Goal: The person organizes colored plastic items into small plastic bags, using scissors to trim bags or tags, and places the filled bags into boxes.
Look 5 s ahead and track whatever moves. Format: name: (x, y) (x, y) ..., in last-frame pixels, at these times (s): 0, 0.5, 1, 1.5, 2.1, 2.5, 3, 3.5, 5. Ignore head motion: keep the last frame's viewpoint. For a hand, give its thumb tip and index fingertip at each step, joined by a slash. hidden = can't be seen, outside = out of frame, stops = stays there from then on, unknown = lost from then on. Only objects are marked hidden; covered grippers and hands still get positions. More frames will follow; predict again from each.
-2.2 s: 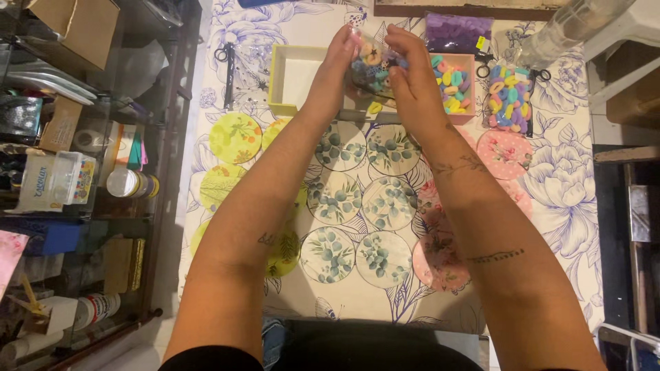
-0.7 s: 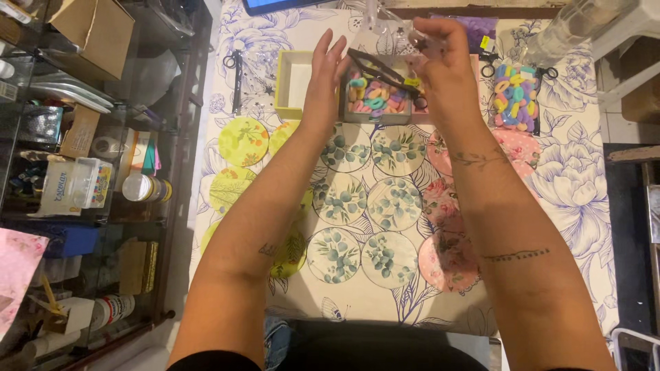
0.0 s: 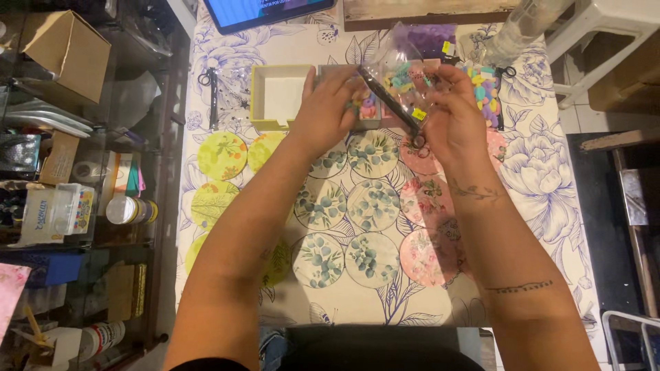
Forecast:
clear star-print zipper pouch: (404, 82) (395, 157) (397, 247) (392, 245) (388, 248) (387, 257) (384, 259) (386, 249) (373, 253)
left hand: (351, 110)/(363, 84) (349, 159)/(346, 110) (378, 256)/(377, 240) (376, 269)/(369, 236) (359, 249)/(354, 265) (356, 261)/(345, 282) (340, 253)/(343, 277) (353, 251)/(378, 251) (318, 234)/(346, 220)
right hand: (432, 96)/(442, 72) (423, 151)/(422, 130) (447, 239)/(423, 223) (430, 259)/(418, 231) (418, 273)/(411, 290) (412, 279)/(412, 300) (404, 292)/(407, 306) (399, 280)/(391, 295) (390, 273)/(387, 289)

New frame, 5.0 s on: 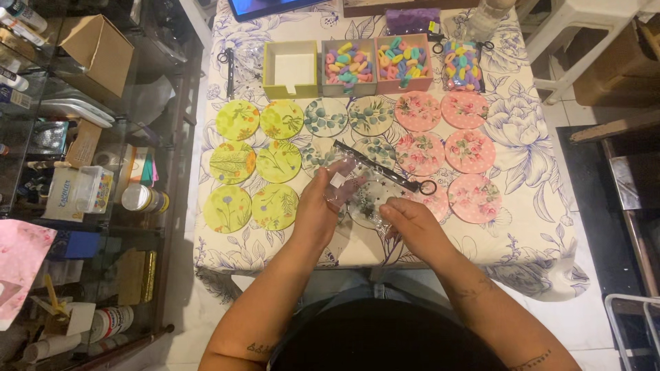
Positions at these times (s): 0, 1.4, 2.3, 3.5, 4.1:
clear star-print zipper pouch: (369, 190) (380, 208) (370, 238) (375, 233) (388, 224)
left hand: (321, 170)/(346, 162) (358, 189)/(371, 187) (409, 202)/(410, 191) (402, 202)/(402, 200) (391, 202)/(392, 200)
right hand: (385, 209)/(384, 225) (415, 192)/(399, 205) (397, 217)/(397, 230) (409, 204)/(403, 218) (427, 195)/(416, 211)

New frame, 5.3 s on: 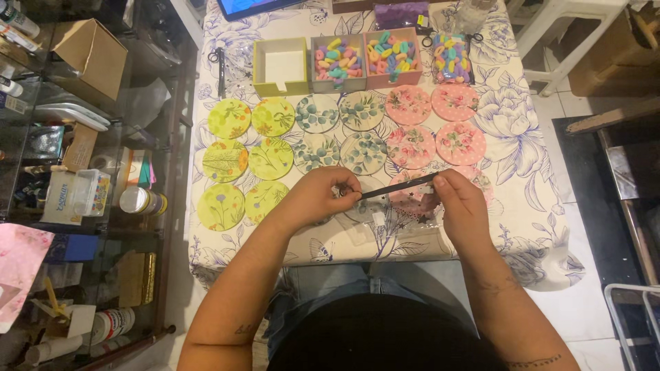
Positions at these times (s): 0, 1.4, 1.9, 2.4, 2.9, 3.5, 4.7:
clear star-print zipper pouch: (404, 214) (246, 119) (218, 62) (211, 33) stops
tablet with green cover: (263, 6) (263, 6) (263, 6) (263, 6) (263, 6) outside outside
left hand: (357, 198)/(357, 195) (265, 152)/(274, 139) (216, 82)/(208, 73) (203, 63)/(200, 56) (209, 30)/(202, 15) outside (244, 43)/(256, 37)
right hand: (437, 180)/(424, 194) (273, 183)/(256, 168) (280, 125)/(272, 111) outside outside outside (336, 11)/outside

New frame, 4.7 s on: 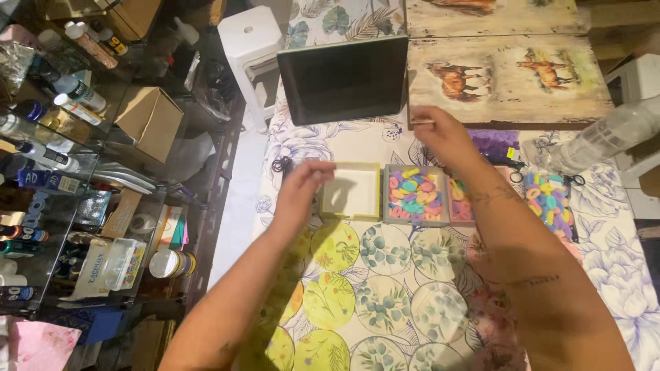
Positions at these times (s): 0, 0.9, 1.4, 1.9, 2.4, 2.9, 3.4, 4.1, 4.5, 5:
tablet with green cover: (345, 81) (341, 85) (351, 61) (384, 78) (359, 70) (339, 89) (333, 109) stops
left hand: (319, 175)/(332, 168) (286, 131)/(286, 118) (301, 108)/(323, 92) (334, 102)/(336, 122) (267, 57)/(270, 85) (349, 86)/(342, 61) (350, 145)/(357, 129) (477, 271)/(492, 272) (571, 250)/(586, 226) (587, 249)/(587, 223)
right hand: (418, 137)/(414, 113) (341, 63)/(353, 54) (406, 31)/(412, 44) (424, 63)/(415, 56) (416, 66)/(417, 67) (365, 86)/(366, 93) (369, 99)/(368, 104) (605, 223)/(586, 217) (628, 262)/(614, 254) (617, 267)/(607, 260)

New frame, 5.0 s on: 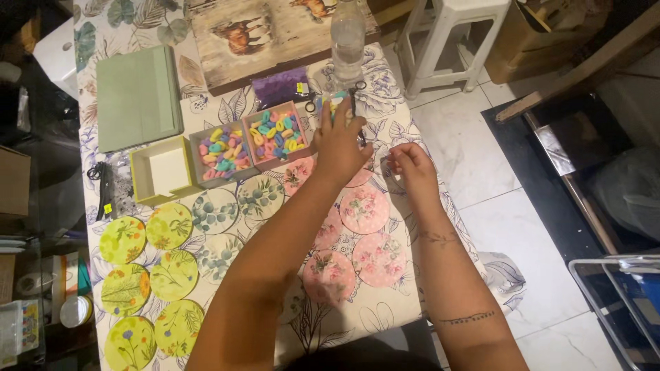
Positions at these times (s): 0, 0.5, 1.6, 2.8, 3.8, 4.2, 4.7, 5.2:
zipper pouch full of colorful hair ties: (339, 111) (327, 231) (260, 339) (255, 343) (243, 353) (242, 353) (247, 346) (250, 344)
left hand: (368, 147)/(364, 125) (353, 285)/(355, 246) (254, 322)/(250, 314) (251, 342)/(246, 315) (238, 342)/(241, 340) (228, 340)/(231, 339) (204, 339)/(189, 296) (263, 332)/(260, 314)
right hand: (397, 152)/(392, 150) (345, 203)/(341, 196) (270, 307)/(270, 293) (278, 319)/(275, 312) (256, 339)/(260, 334) (255, 340)/(259, 334) (263, 322)/(265, 322) (266, 321)/(266, 321)

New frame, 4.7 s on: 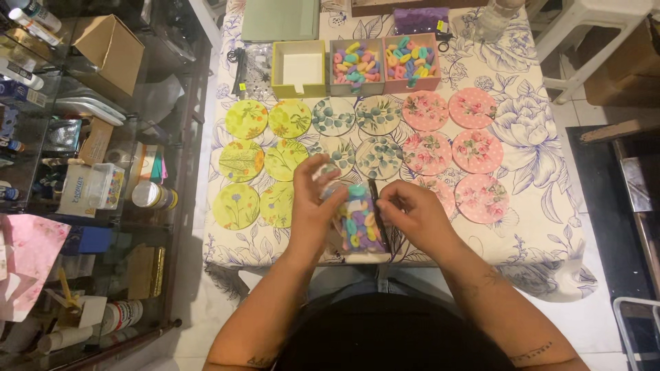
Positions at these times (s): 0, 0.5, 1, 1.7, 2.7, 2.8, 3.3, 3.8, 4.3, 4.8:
zipper pouch full of colorful hair ties: (360, 220) (360, 220) (362, 221) (372, 230) (360, 214) (360, 215) (359, 216) (362, 207) (366, 202) (360, 201)
left hand: (350, 185)/(324, 160) (373, 215)/(367, 204) (377, 217)/(368, 205) (371, 218)/(373, 205) (357, 198)/(357, 194) (354, 199)/(354, 196) (343, 199)/(343, 197) (338, 198)/(340, 192) (366, 228)/(347, 169) (345, 198)/(344, 166)
right hand: (380, 204)/(380, 206) (385, 202)/(381, 204) (378, 212)/(386, 207) (381, 217)/(381, 212) (383, 219)/(393, 221) (386, 222)/(398, 225) (392, 226)/(404, 227) (395, 216)/(388, 209) (401, 209)/(389, 189) (401, 217)/(386, 194)

